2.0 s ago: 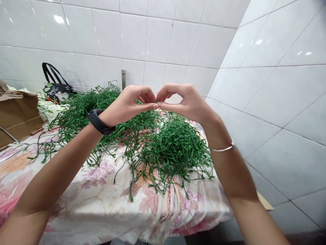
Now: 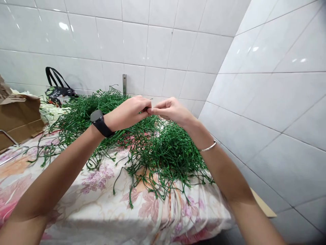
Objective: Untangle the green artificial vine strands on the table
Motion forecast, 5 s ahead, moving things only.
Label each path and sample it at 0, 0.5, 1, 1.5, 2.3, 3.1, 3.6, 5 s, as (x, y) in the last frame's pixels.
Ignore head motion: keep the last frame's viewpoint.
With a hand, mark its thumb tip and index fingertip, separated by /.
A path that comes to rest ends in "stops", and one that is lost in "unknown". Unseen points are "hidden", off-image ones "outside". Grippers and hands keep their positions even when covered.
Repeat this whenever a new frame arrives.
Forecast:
branched green artificial vine: (149, 110) (148, 108) (156, 110) (154, 110) (120, 142) (142, 106) (148, 100) (146, 105)
left hand: (152, 113)/(149, 115) (151, 107)/(149, 112) (161, 112)/(154, 117) (159, 112)/(158, 115) (148, 82)/(131, 103) (147, 109)/(155, 95) (154, 103)/(157, 91) (146, 104)/(148, 105)
right hand: (149, 111)/(154, 118) (149, 107)/(153, 110) (159, 110)/(161, 113) (158, 109)/(162, 114) (168, 81)/(176, 99) (164, 105)/(161, 104) (158, 102)/(159, 107) (155, 111)/(163, 114)

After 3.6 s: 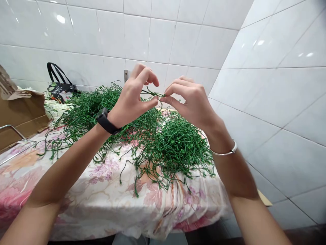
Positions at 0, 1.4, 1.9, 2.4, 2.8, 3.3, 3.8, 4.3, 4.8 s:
branched green artificial vine: (153, 95) (151, 100) (153, 100) (154, 99) (155, 101) (156, 106) (155, 109) (156, 107) (160, 105)
left hand: (159, 99)/(163, 87) (151, 100)/(153, 101) (151, 99)/(155, 102) (149, 99)/(153, 100) (156, 103)/(156, 104) (162, 107)/(159, 109) (158, 112)/(158, 113) (162, 111)/(155, 111) (165, 103)/(160, 109)
right hand: (163, 98)/(164, 102) (161, 106)/(168, 109) (160, 101)/(165, 104) (167, 101)/(156, 92) (159, 104)/(157, 102) (159, 112)/(160, 111) (160, 111)/(160, 112) (161, 106)/(157, 110) (162, 103)/(162, 108)

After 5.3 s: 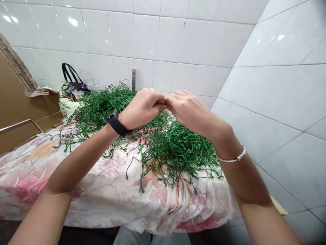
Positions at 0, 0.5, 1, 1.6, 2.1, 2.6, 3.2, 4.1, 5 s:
branched green artificial vine: (163, 106) (164, 110) (113, 173) (105, 148) (153, 95) (160, 93) (193, 73) (173, 82) (170, 92)
left hand: (166, 105)/(166, 112) (167, 103)/(157, 110) (175, 93)/(157, 112) (148, 62)/(148, 89) (152, 90)/(154, 90) (161, 91)/(163, 84) (163, 67)/(164, 68) (169, 92)/(166, 94) (169, 96)/(165, 106)
right hand: (171, 105)/(167, 109) (168, 108)/(171, 114) (181, 103)/(195, 121) (202, 75)/(198, 104) (176, 109)/(178, 111) (178, 89)/(165, 104) (195, 64)/(183, 84) (179, 87)/(178, 91) (173, 107)/(177, 105)

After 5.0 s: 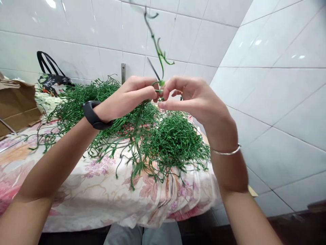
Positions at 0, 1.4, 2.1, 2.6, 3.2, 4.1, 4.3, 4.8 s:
branched green artificial vine: (159, 87) (161, 87) (156, 82) (159, 84) (159, 90) (148, 76) (149, 75) (155, 77)
left hand: (158, 92)/(154, 102) (157, 103)/(155, 101) (154, 94)/(149, 97) (162, 105)/(150, 112) (162, 113)/(142, 122) (153, 68)/(164, 84) (154, 69)/(165, 85) (159, 76)/(168, 88)
right hand: (162, 102)/(166, 101) (160, 98)/(156, 99) (159, 98)/(156, 98) (161, 95)/(161, 106) (158, 93)/(171, 104) (167, 111)/(169, 114) (165, 99)/(165, 103) (160, 93)/(161, 97)

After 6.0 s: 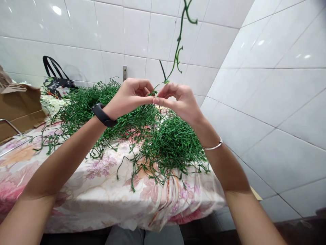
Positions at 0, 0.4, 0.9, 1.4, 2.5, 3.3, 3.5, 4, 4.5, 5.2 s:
branched green artificial vine: (160, 85) (160, 85) (158, 92) (159, 94) (159, 84) (146, 75) (151, 79) (159, 84) (164, 83) (166, 87)
left hand: (161, 101)/(154, 99) (163, 105)/(157, 97) (154, 109)/(153, 101) (151, 103)/(150, 100) (161, 94)/(156, 106) (153, 82)/(164, 86) (157, 86)/(167, 88) (161, 97)/(162, 102) (161, 96)/(158, 102) (157, 97)/(155, 100)
right hand: (155, 101)/(159, 98) (158, 99)/(159, 99) (151, 102)/(154, 98) (148, 104)/(154, 101) (172, 91)/(179, 105) (163, 107)/(163, 106) (162, 91)/(158, 99) (163, 93)/(163, 93) (168, 94)/(167, 96) (166, 92)/(172, 96)

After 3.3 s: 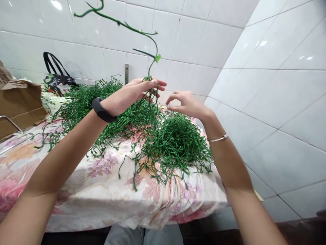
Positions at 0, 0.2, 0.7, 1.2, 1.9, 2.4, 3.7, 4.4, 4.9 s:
branched green artificial vine: (151, 73) (156, 78) (164, 83) (170, 82) (171, 87) (171, 87) (169, 101) (167, 96) (167, 93)
left hand: (158, 81)/(168, 86) (162, 86)/(172, 88) (165, 96)/(166, 101) (166, 96)/(162, 102) (162, 96)/(160, 100) (159, 97)/(156, 99) (163, 105)/(157, 112) (163, 105)/(145, 109) (166, 98)/(144, 108)
right hand: (166, 107)/(166, 106) (168, 91)/(162, 98) (168, 92)/(168, 92) (174, 94)/(172, 96) (171, 92)/(177, 96) (171, 94)/(176, 98) (162, 104)/(161, 109) (165, 100)/(173, 106) (169, 88)/(170, 106)

